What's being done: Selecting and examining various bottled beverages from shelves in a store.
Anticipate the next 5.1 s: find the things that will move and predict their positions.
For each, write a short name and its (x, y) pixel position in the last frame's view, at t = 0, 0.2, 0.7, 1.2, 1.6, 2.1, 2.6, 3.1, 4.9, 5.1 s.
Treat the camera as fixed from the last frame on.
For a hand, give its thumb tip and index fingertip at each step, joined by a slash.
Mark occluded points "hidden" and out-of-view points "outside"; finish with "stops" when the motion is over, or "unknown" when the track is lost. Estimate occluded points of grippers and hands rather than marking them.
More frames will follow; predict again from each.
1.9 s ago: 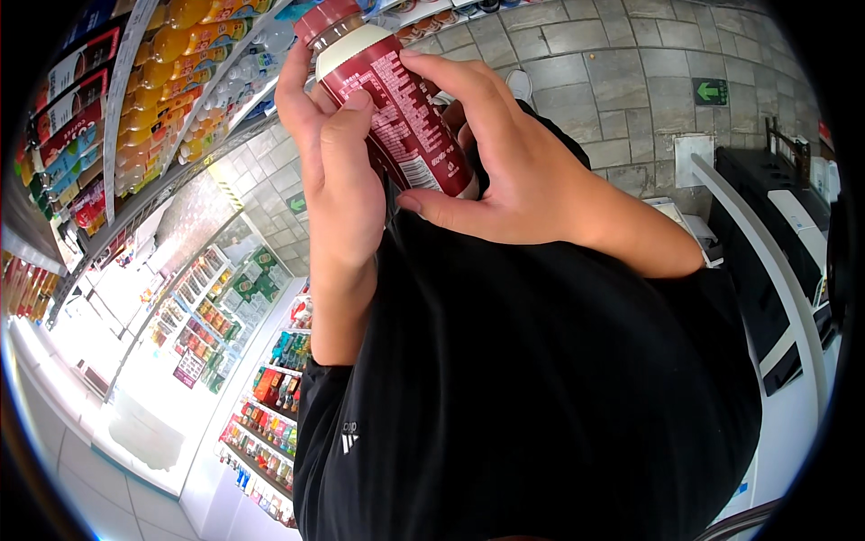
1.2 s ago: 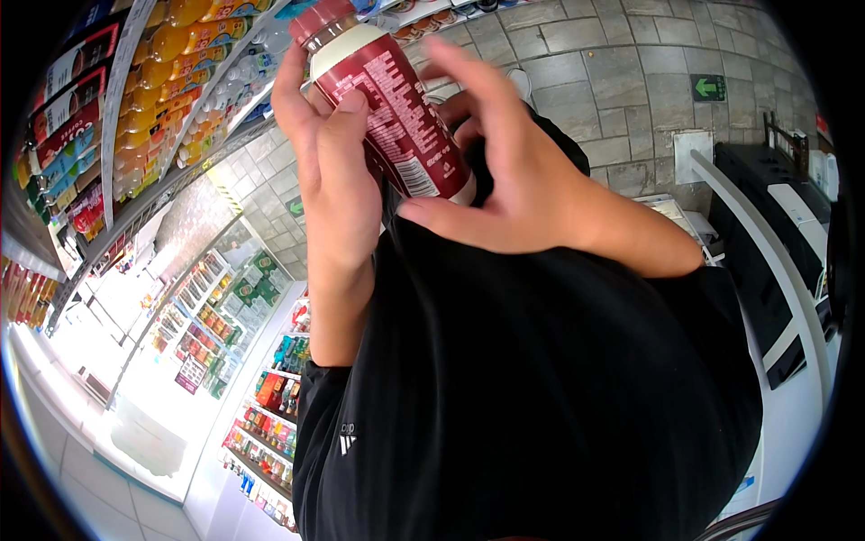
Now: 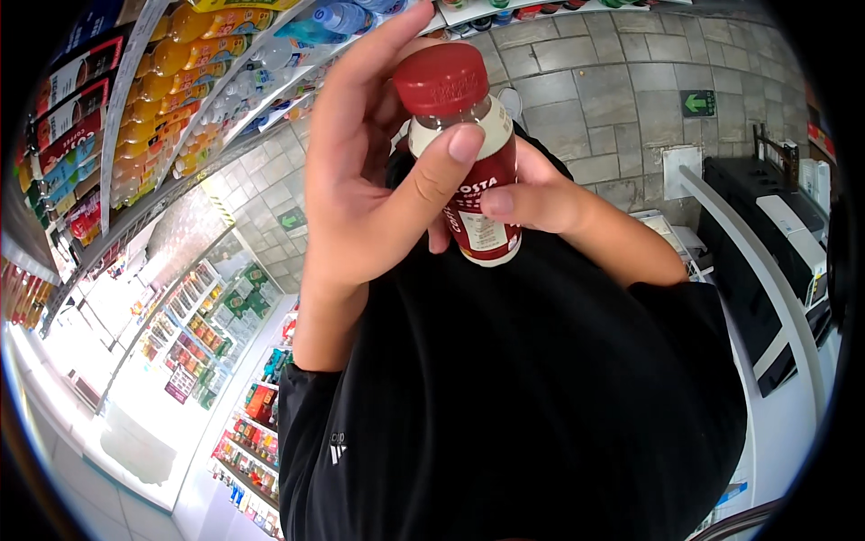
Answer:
dark red Costa coffee bottle with red cap: (469, 160) (464, 161) (458, 161) (451, 126) (358, 141) (215, 130) (92, 198) (79, 182) (68, 199) (67, 197)
left hand: (488, 145)/outside (459, 125)/(426, 26) (426, 112)/(413, 38) (406, 129)/(378, 75) (261, 164)/(220, 134) (173, 204)/(148, 167) (89, 234)/(66, 249) (79, 216)/(57, 235) (107, 227)/(75, 226) (108, 224)/(77, 222)
right hand: (480, 203)/(409, 136) (476, 200)/(406, 133) (458, 191)/(396, 133) (425, 184)/(437, 128) (362, 214)/(341, 156) (210, 207)/(197, 153) (204, 229)/(205, 209) (197, 231)/(198, 215) (53, 235)/(42, 233) (53, 231)/(39, 232)

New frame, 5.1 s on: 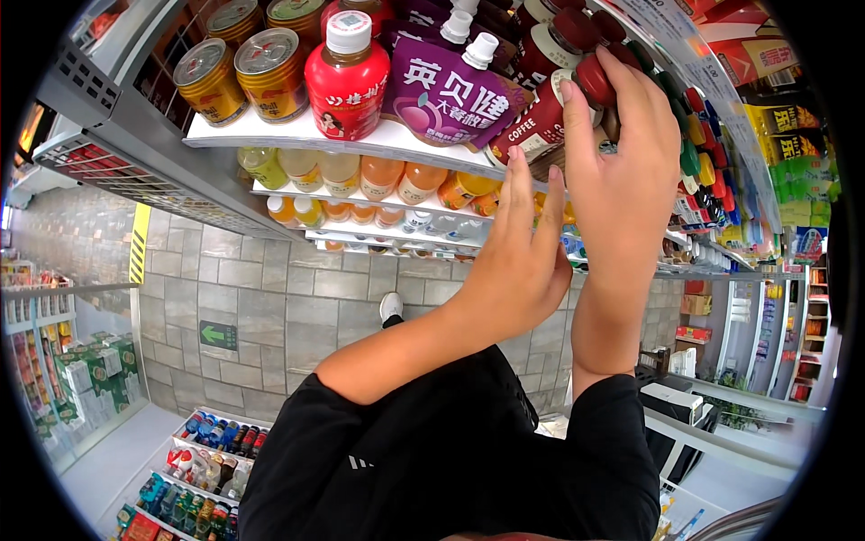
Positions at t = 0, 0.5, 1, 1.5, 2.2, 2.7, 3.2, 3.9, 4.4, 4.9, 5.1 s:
left hand: (560, 252)/(564, 173) (545, 267)/(560, 188) (439, 425)/(448, 398) (455, 410)/(448, 409) (539, 427)/(532, 423) (581, 451)/(564, 444) (582, 454)/(563, 456) (592, 450)/(579, 448) (576, 452)/(573, 450) (598, 446)/(582, 447) (590, 451)/(579, 444)
right hand: (574, 93)/(604, 59) (575, 183)/(604, 144) (396, 376)/(382, 342) (416, 351)/(404, 365) (522, 390)/(505, 407) (575, 411)/(561, 413) (590, 419)/(574, 426) (593, 413)/(582, 418) (595, 416)/(583, 416) (591, 431)/(578, 424) (598, 429)/(584, 421)

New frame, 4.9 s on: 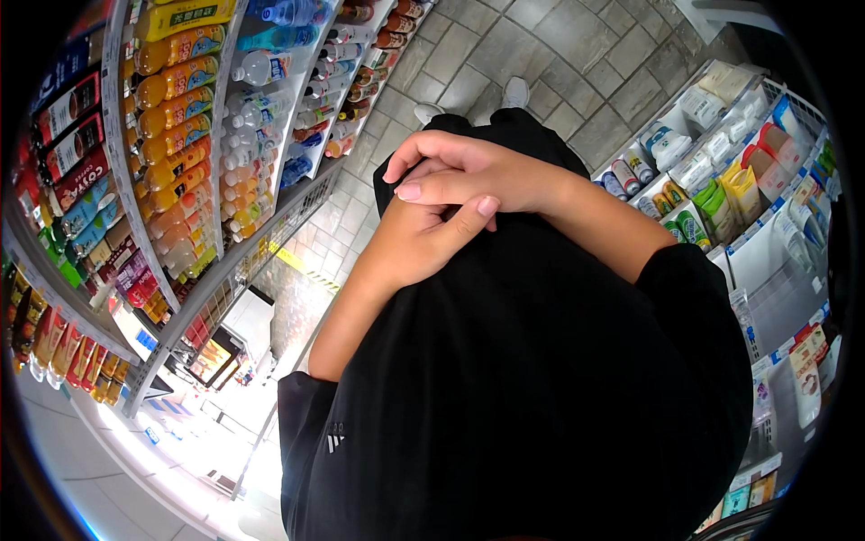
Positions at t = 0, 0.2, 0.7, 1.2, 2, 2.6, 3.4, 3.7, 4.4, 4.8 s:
left hand: (490, 196)/(489, 203) (505, 208)/(495, 194) (526, 179)/(519, 193) (579, 141)/(576, 144) unknown
right hand: (408, 192)/(398, 186) (411, 180)/(393, 178) (432, 131)/(417, 153) (483, 70)/(462, 99) unknown

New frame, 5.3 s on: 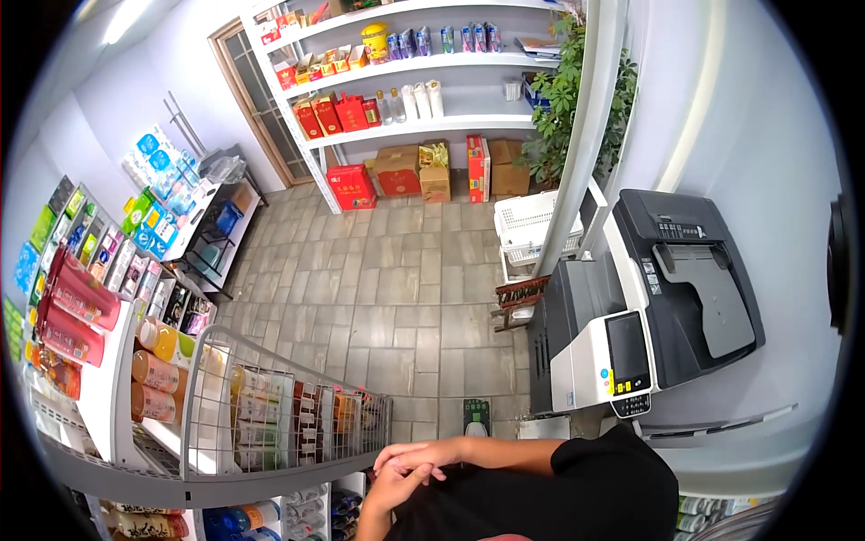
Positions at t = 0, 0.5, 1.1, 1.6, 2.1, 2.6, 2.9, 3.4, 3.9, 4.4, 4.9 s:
left hand: (429, 464)/(434, 458) (475, 432)/(477, 438) (477, 357)/(478, 377) (445, 322)/(456, 340) (444, 308)/(456, 331) (428, 290)/(445, 323) (413, 282)/(428, 308) (398, 266)/(405, 274) (388, 247)/(404, 268) (412, 243)/(406, 272) (397, 226)/(393, 253)
right hand: (393, 461)/(378, 467) (419, 448)/(398, 445) (420, 355)/(402, 360) (391, 315)/(392, 335) (395, 292)/(406, 315) (392, 285)/(403, 308) (378, 275)/(389, 295) (358, 254)/(365, 274) (354, 253)/(360, 282) (378, 233)/(373, 259) (368, 229)/(365, 244)

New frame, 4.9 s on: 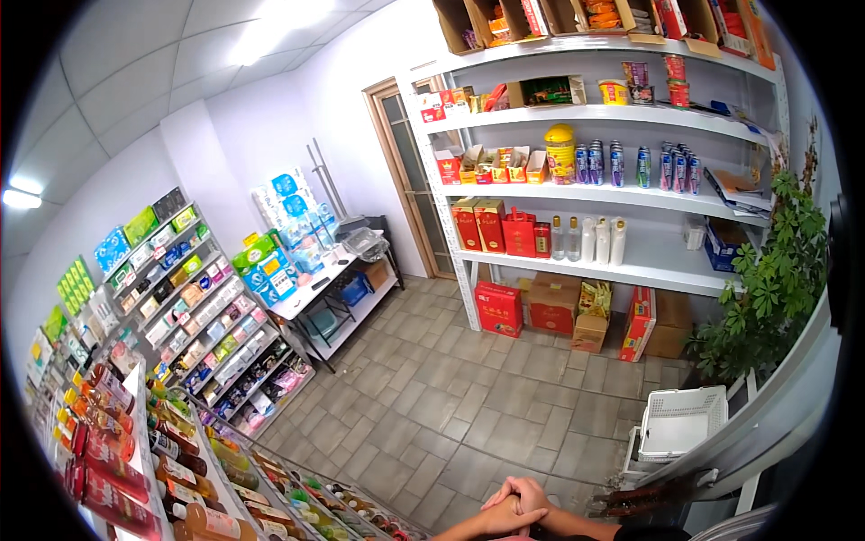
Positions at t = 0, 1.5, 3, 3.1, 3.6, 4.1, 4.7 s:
left hand: (546, 511)/(527, 528) (502, 478)/(518, 473) (454, 441)/(454, 440) (457, 428)/(453, 423) (475, 421)/(459, 416) (480, 448)/(470, 437) (472, 485)/(463, 468)
right hand: (510, 480)/(499, 500) (450, 490)/(447, 505) (426, 432)/(424, 451) (438, 412)/(431, 433) (471, 376)/(451, 392) (460, 380)/(453, 408) (456, 407)/(451, 438)

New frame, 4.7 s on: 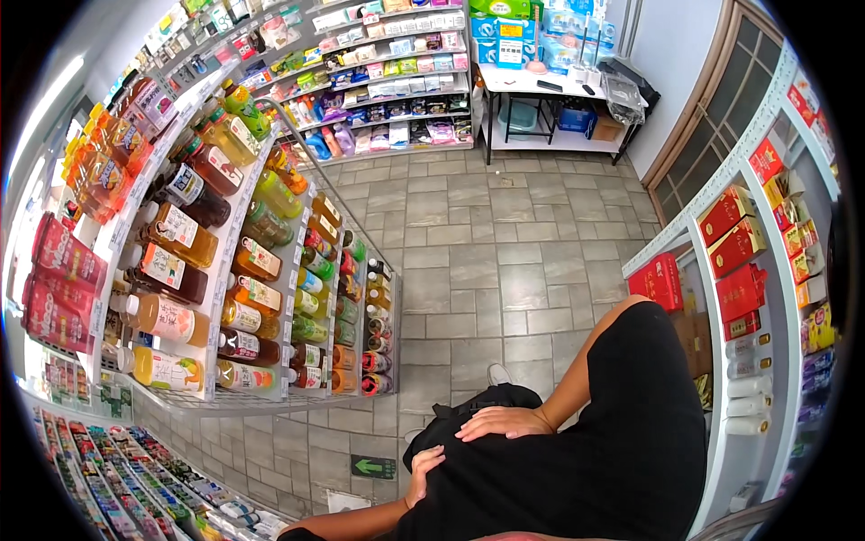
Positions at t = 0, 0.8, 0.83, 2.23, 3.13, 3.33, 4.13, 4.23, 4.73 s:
left hand: (420, 489)/(444, 454) (415, 496)/(431, 455) (415, 497)/(431, 455) (418, 483)/(431, 438) (387, 492)/(397, 452) (375, 503)/(383, 464) (283, 473)/(279, 471) (272, 472)/(268, 469) (241, 452)/(238, 448)
right hand: (508, 437)/(468, 440) (488, 427)/(451, 437) (488, 427)/(451, 437) (476, 418)/(454, 418) (445, 416)/(420, 425) (421, 431)/(405, 440) (306, 483)/(282, 474) (289, 478)/(266, 469) (258, 465)/(237, 453)

